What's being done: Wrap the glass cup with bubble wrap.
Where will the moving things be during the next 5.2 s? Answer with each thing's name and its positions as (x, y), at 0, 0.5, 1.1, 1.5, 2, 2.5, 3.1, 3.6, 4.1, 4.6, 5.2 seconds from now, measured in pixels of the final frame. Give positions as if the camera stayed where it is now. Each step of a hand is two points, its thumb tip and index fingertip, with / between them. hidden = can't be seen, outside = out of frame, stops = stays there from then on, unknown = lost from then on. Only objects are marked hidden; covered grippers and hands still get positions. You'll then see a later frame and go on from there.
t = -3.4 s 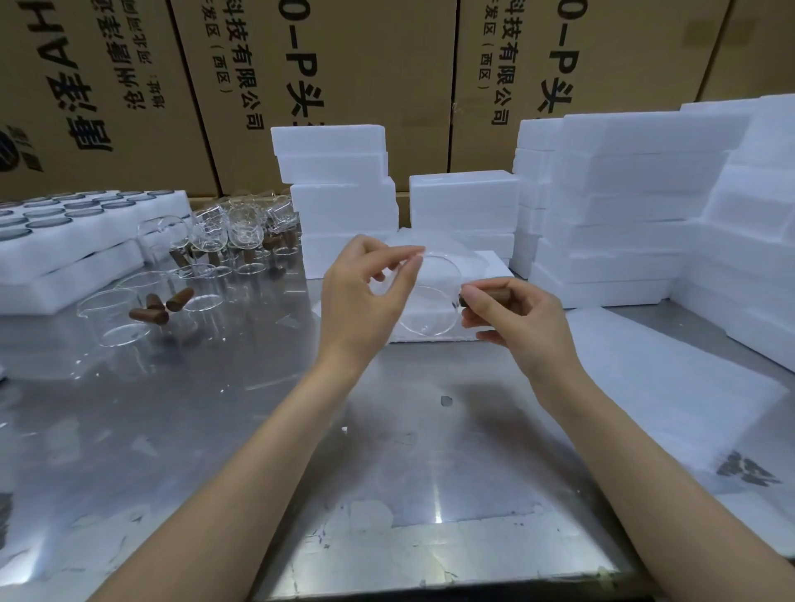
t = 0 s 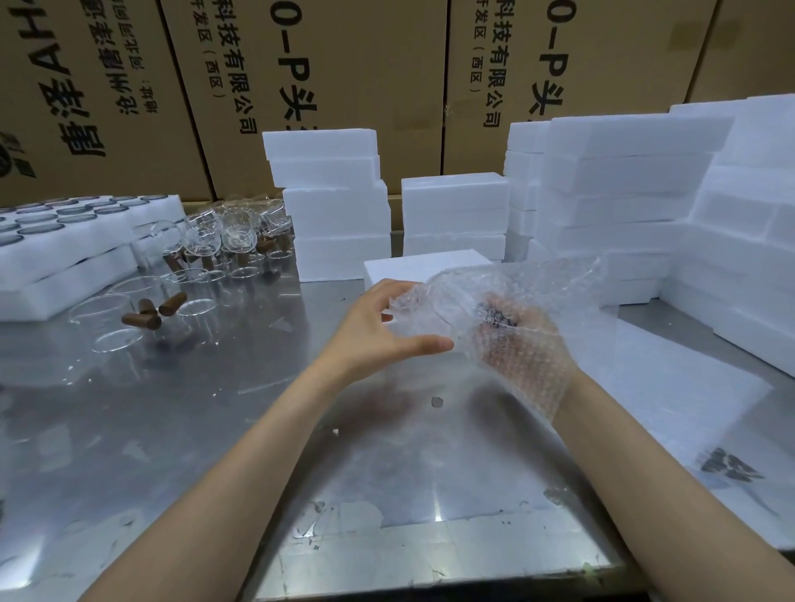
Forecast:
glass cup with wooden handle: (445, 315) (443, 319) (427, 319) (396, 289) (419, 274) (437, 347) (443, 353) (445, 352) (445, 355) (440, 357) (436, 356)
bubble wrap sheet: (503, 317) (497, 321) (459, 329) (431, 288) (446, 246) (452, 332) (450, 343) (452, 340) (452, 333) (438, 331) (436, 350)
left hand: (450, 337)/(429, 289) (452, 354)/(435, 294) (442, 343)/(406, 326) (418, 304)/(389, 323) (420, 284)/(450, 315) (449, 374)/(455, 338) (458, 354)/(441, 340) (467, 334)/(450, 282) (479, 337)/(458, 320) (450, 320)/(438, 294) (446, 348)/(428, 352)
right hand: (486, 306)/(486, 305) (485, 308)/(484, 307) (462, 300)/(451, 315) (534, 241)/(491, 254) (487, 276)/(474, 268) (468, 302)/(483, 308) (465, 331)/(467, 328) (463, 330)/(466, 332) (457, 338)/(456, 338) (436, 320)/(441, 311) (459, 325)/(423, 331)

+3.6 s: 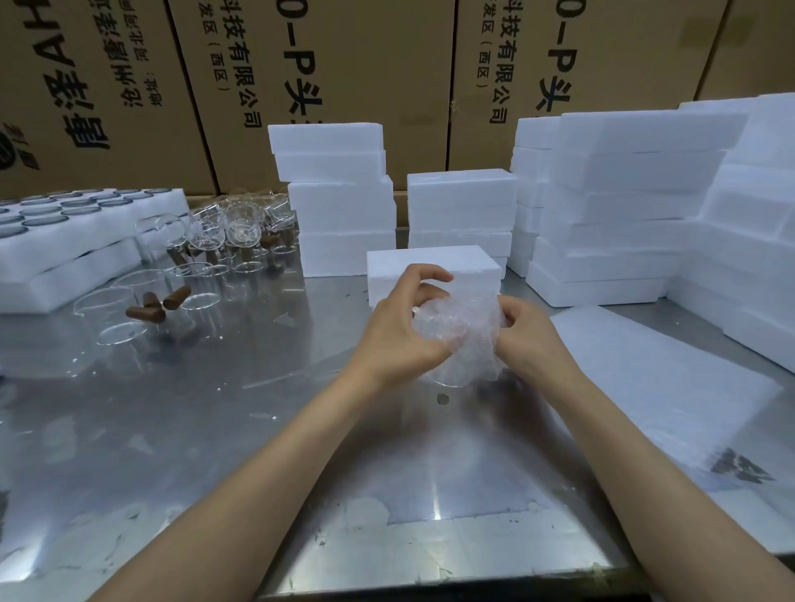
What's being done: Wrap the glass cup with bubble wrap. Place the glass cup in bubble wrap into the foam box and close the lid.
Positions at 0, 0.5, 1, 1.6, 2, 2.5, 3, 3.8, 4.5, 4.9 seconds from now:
glass cup with wooden handle: (451, 349) (451, 352) (446, 354) (443, 353) (444, 351) (447, 354) (444, 351) (460, 321) (430, 290) (424, 313)
bubble wrap sheet: (458, 336) (459, 330) (445, 328) (443, 347) (444, 344) (447, 351) (447, 346) (464, 319) (432, 287) (428, 311)
white foam box base: (428, 329) (428, 329) (428, 329) (428, 329) (428, 329) (428, 329) (428, 329) (415, 341) (460, 343) (458, 346)
left hand: (474, 331)/(458, 278) (487, 334)/(465, 317) (457, 317)/(445, 290) (453, 344)/(434, 349) (464, 334)/(436, 331) (462, 361)/(448, 344) (455, 318)/(447, 329) (418, 324)/(415, 323) (446, 327)/(415, 275) (445, 345)/(415, 281)
right hand: (469, 327)/(472, 330) (464, 335)/(462, 335) (443, 317)/(448, 308) (466, 322)/(429, 328) (491, 325)/(450, 326) (474, 335)/(441, 318) (487, 305)/(500, 338) (505, 286)/(512, 307) (470, 250)/(479, 271) (456, 279)/(467, 305)

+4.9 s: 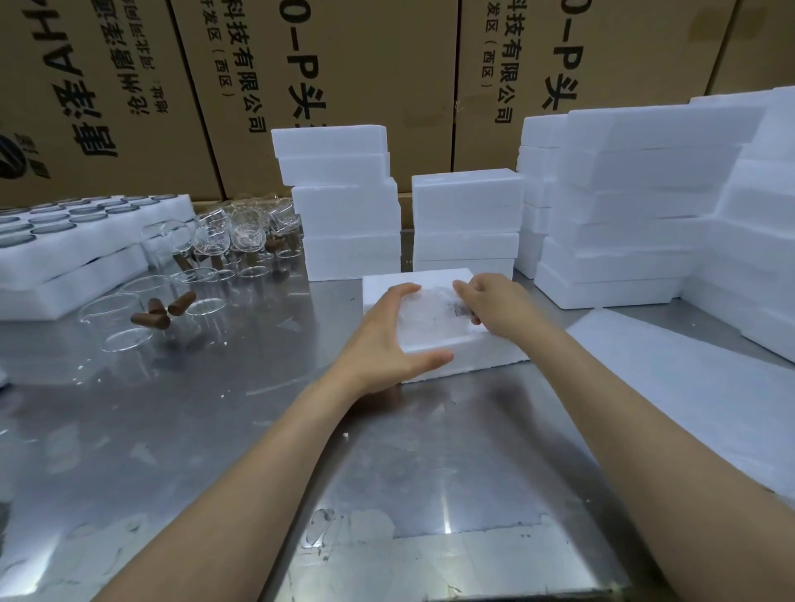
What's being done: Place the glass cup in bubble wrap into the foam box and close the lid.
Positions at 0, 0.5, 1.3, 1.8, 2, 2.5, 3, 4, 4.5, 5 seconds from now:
white foam box base: (465, 351) (456, 354) (448, 349) (448, 349) (448, 349) (448, 349) (447, 356) (446, 355) (449, 341) (450, 188)
white foam box lid: (416, 281) (416, 281) (427, 283) (449, 254) (446, 268) (446, 301) (446, 307) (446, 306) (449, 293) (451, 140)
left hand: (451, 350)/(420, 284) (452, 349)/(422, 281) (360, 272)/(370, 290) (344, 242)/(375, 239) (342, 246)/(362, 264) (373, 287)/(367, 289) (382, 292)/(372, 290) (379, 289)/(396, 287) (391, 256)/(408, 286) (412, 129)/(401, 155)
right hand: (462, 282)/(474, 308) (475, 276)/(487, 303) (492, 281)/(492, 304) (531, 222)/(539, 249) (524, 246)/(540, 259) (519, 279)/(539, 284) (521, 290)/(547, 295) (501, 284)/(489, 264) (507, 277)/(510, 252) (514, 122)/(517, 112)

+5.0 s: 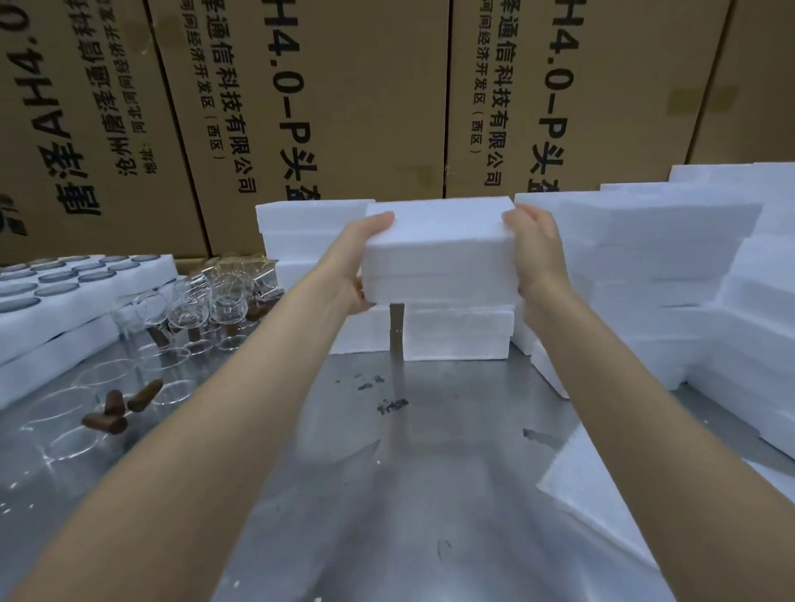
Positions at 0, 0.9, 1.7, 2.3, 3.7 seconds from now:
white foam box base: (441, 288) (450, 241) stops
white foam box lid: (441, 237) (448, 206) (453, 215) stops
left hand: (400, 221)/(389, 244) (396, 186)/(427, 206) (406, 187)/(413, 231) (396, 181)/(401, 219) (398, 424)/(413, 406)
right hand: (507, 216)/(509, 203) (511, 179)/(506, 180) (500, 181)/(515, 196) (488, 164)/(520, 181) (482, 385)/(469, 382)

